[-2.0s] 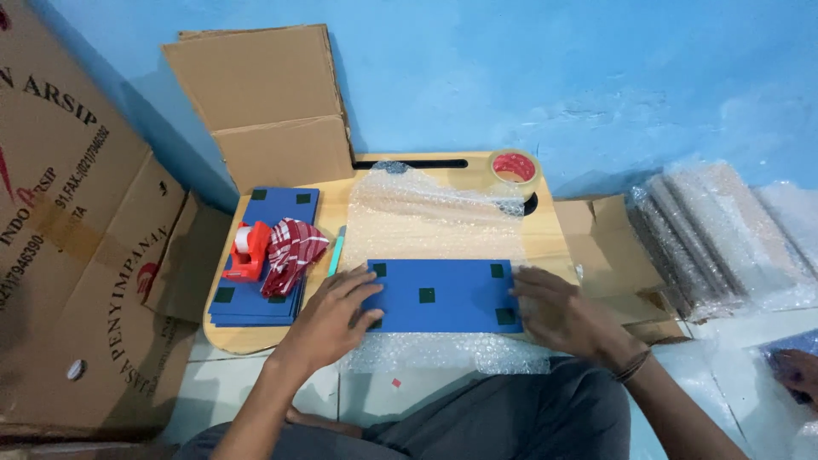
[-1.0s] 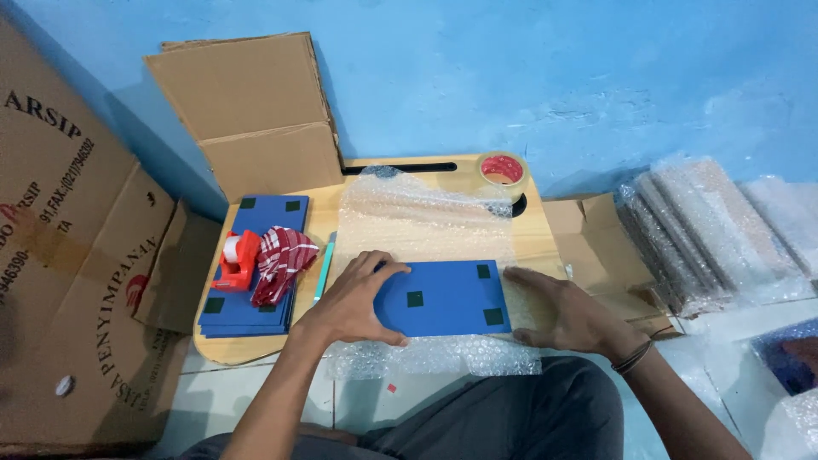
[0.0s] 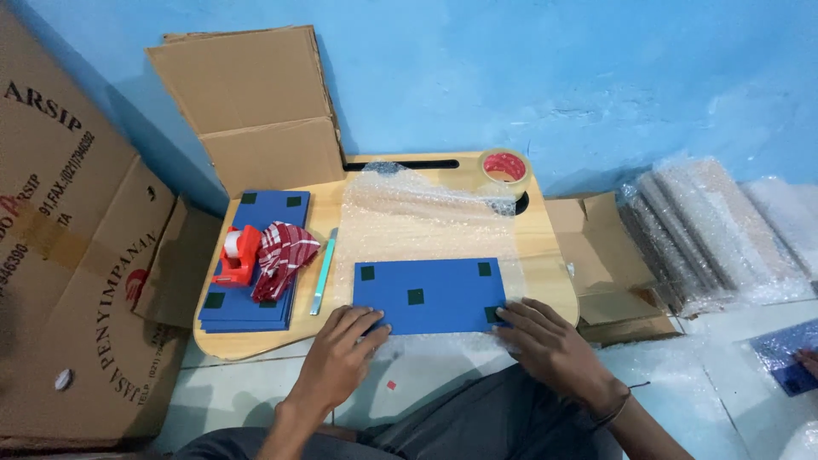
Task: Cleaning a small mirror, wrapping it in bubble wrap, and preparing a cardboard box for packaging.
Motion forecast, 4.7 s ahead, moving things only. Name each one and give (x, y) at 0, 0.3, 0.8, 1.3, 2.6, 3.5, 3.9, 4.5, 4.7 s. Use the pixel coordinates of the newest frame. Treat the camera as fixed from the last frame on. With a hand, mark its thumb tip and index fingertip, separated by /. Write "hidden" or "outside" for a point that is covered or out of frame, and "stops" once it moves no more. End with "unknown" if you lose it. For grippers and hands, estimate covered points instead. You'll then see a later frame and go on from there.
small blue-backed mirror: (428, 296) (430, 290) (433, 281) (433, 284) (428, 277) stops
clear bubble wrap sheet: (431, 253) (431, 247) (434, 237) (433, 241) (429, 232) stops
red tape dispenser: (238, 256) (238, 256) (238, 256) (238, 256) (238, 256) (238, 248) (203, 237) (178, 265) (324, 284)
left hand: (371, 352)/(387, 331) (373, 339)/(386, 322) (393, 308)/(386, 307) (395, 312)/(378, 306) (389, 307)/(381, 305) (246, 280)/(217, 263) (203, 273)/(150, 265) (139, 256)/(100, 246) (296, 248)/(307, 228)
right hand: (511, 352)/(494, 328) (505, 333)/(494, 315) (500, 306)/(504, 272) (493, 311)/(492, 323) (439, 305)/(466, 302) (437, 298)/(459, 293) stops

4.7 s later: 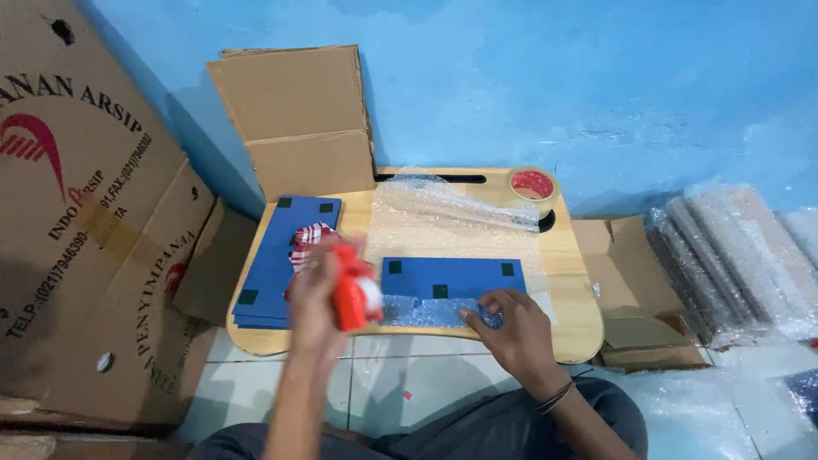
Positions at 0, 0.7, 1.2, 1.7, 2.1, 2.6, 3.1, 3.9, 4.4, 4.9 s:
red tape dispenser: (354, 291) (433, 304) (433, 305) (432, 310) (433, 313) (436, 316) (439, 319) (436, 324) stops
left hand: (331, 256)/(341, 238) (431, 273)/(440, 278) (435, 268)/(444, 280) (438, 273)/(444, 285) (443, 276)/(446, 288) (442, 280)/(450, 291) (445, 286)/(449, 295) (445, 289)/(453, 298) (445, 291)/(455, 300) (442, 291)/(447, 301)
right hand: (463, 315)/(483, 313) (477, 310)/(485, 315) (454, 288)/(456, 267) (456, 294)/(452, 284) (464, 298)/(470, 297) (468, 291)/(459, 292) (480, 282)/(471, 284) (476, 299)/(484, 299) (471, 303)/(482, 302) (470, 302)/(481, 301)

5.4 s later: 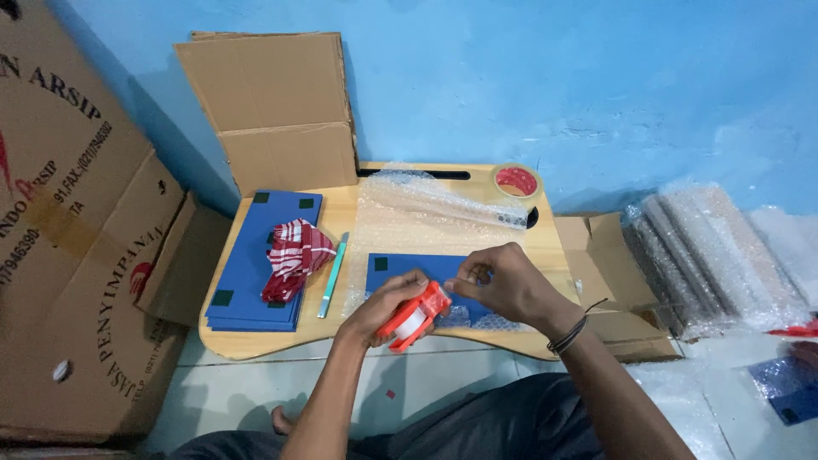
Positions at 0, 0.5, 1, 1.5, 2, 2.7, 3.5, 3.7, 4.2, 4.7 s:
small blue-backed mirror: (442, 285) (442, 285) (449, 290) (443, 290) (445, 290) (443, 292) (454, 292) (455, 292) (456, 292) (464, 295)
red tape dispenser: (414, 317) (415, 321) (399, 295) (233, 276) (218, 279) (254, 284) stops
left hand: (423, 281)/(428, 292) (419, 283)/(431, 296) (392, 258)/(417, 264) (202, 274)/(192, 246) (220, 298)/(173, 290) (262, 324)/(214, 308) (457, 265)/(460, 262) (452, 266)/(453, 269) (447, 290)/(436, 292) (447, 309)/(439, 295)
right hand: (456, 285)/(462, 288) (468, 283)/(478, 253) (471, 316)/(473, 265) (473, 311)/(473, 262) (474, 312)/(474, 261) (465, 314)/(476, 264) (472, 314)/(472, 259) (472, 312)/(477, 244) (472, 312)/(476, 260) (471, 313)/(475, 264)

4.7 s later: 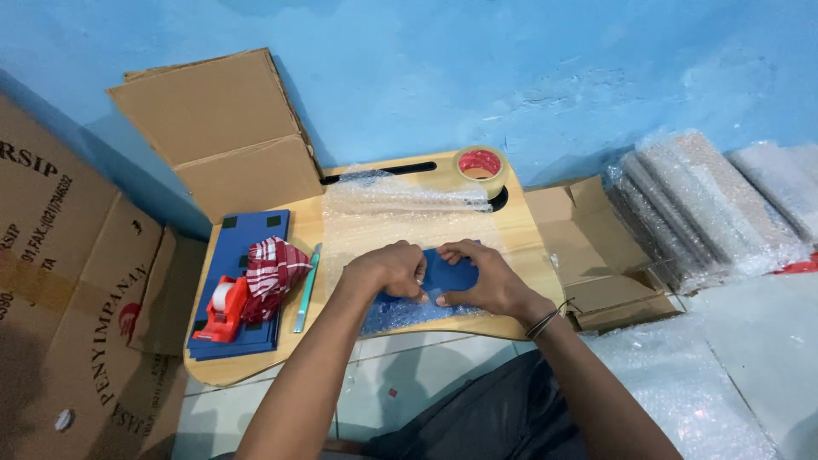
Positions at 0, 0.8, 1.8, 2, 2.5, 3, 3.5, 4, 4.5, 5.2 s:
small blue-backed mirror: (432, 286) (423, 290) (418, 292) (417, 289) (412, 290) (413, 285) (414, 284) (416, 306) (416, 322) (429, 298)
clear bubble wrap sheet: (412, 238) (411, 242) (412, 243) (411, 244) (405, 246) (406, 242) (405, 242) (409, 260) (408, 267) (428, 269)
left hand: (419, 302)/(411, 290) (417, 306)/(413, 277) (423, 274)/(414, 272) (410, 295)/(402, 298) (402, 345)/(394, 316) (384, 343)/(388, 314) (376, 343)/(389, 317) (376, 363)/(389, 341) (364, 358)/(379, 338) (370, 273)/(389, 256)
right hand: (439, 304)/(439, 254) (438, 306)/(438, 254) (442, 307)/(440, 254) (443, 289)/(442, 256) (462, 342)/(452, 290) (462, 343)/(469, 308) (455, 344)/(460, 296) (476, 339)/(465, 325) (490, 343)/(475, 325) (480, 262)/(465, 260)

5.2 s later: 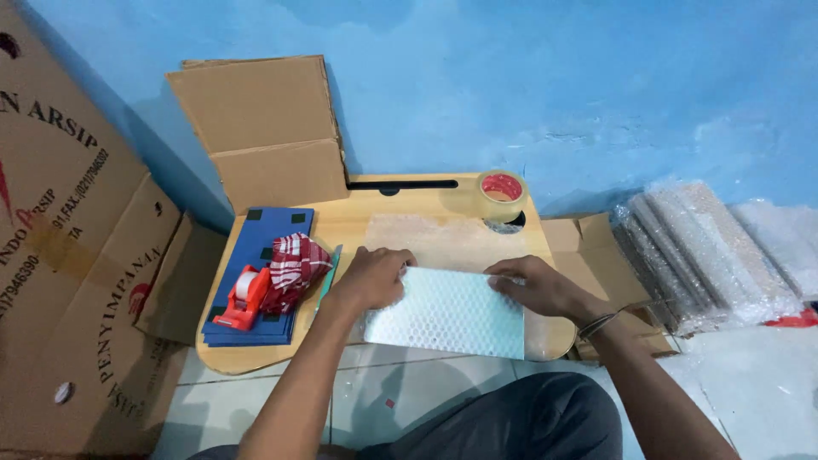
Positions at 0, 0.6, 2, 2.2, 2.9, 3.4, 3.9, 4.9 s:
small blue-backed mirror: (446, 312) (447, 313) (437, 315) (439, 315) (439, 312) (441, 309) (440, 309) (441, 293)
clear bubble wrap sheet: (449, 284) (451, 282) (447, 284) (446, 302) (442, 312) (444, 309) (444, 309) (442, 293)
left hand: (392, 281)/(411, 267) (394, 277)/(410, 275) (422, 268)/(424, 227) (417, 266)/(416, 251) (429, 354)/(421, 320) (420, 348)/(422, 318) (404, 351)/(413, 330) (291, 308)/(274, 285)
right hand: (501, 282)/(485, 279) (489, 289)/(482, 283) (457, 332)/(469, 312) (458, 330)/(469, 309) (488, 347)/(506, 344) (466, 355)/(466, 327) (467, 354)/(464, 329) (465, 340)/(465, 315)

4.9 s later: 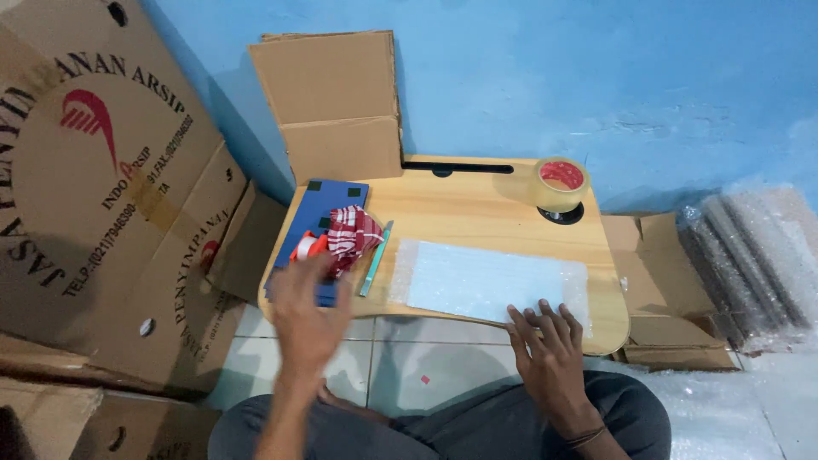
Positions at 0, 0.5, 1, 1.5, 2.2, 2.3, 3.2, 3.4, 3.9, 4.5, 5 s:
red tape dispenser: (307, 252) (301, 262) (297, 296) (457, 411) (463, 435) (463, 436) (458, 444) (459, 443) (456, 449) outside outside
left hand: (345, 281)/(332, 257) (312, 289)/(278, 253) (288, 326)/(231, 275) (451, 390)/(464, 354) (462, 401)/(477, 387) (464, 405)/(480, 389) (467, 417)/(479, 401) (471, 427)/(477, 416) (469, 426)/(474, 422) (467, 442)/(477, 437) (467, 445)/(480, 439)
right hand: (511, 332)/(513, 306) (514, 338)/(519, 317) (554, 341)/(555, 325) (501, 390)/(491, 368) (504, 434)/(489, 416) (499, 435)/(492, 422) (496, 456)/(489, 437) outside/(497, 456) outside outside outside

